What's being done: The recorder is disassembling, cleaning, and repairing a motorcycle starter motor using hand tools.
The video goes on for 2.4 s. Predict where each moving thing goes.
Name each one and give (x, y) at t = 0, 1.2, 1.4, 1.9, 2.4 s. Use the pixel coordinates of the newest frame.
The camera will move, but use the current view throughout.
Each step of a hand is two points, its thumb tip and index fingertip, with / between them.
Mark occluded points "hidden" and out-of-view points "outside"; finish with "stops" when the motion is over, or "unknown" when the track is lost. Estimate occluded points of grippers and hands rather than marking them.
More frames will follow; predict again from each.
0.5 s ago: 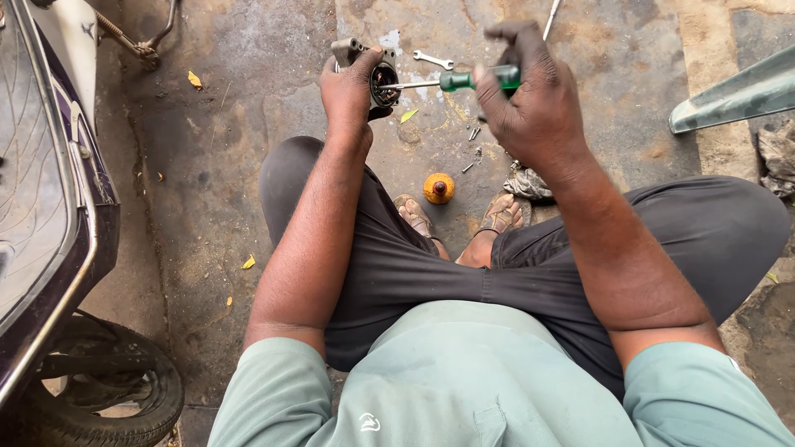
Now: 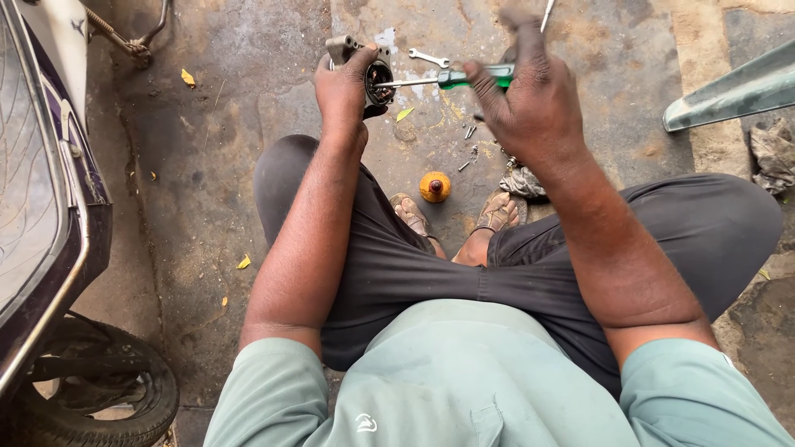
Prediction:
green-handled screwdriver: (450, 78) (450, 80) (449, 78) (445, 79) (465, 64)
right hand: (463, 74)/(505, 10) (468, 76)/(506, 14) (469, 75)/(492, 19) (464, 92)/(484, 25) (492, 68)/(502, 33)

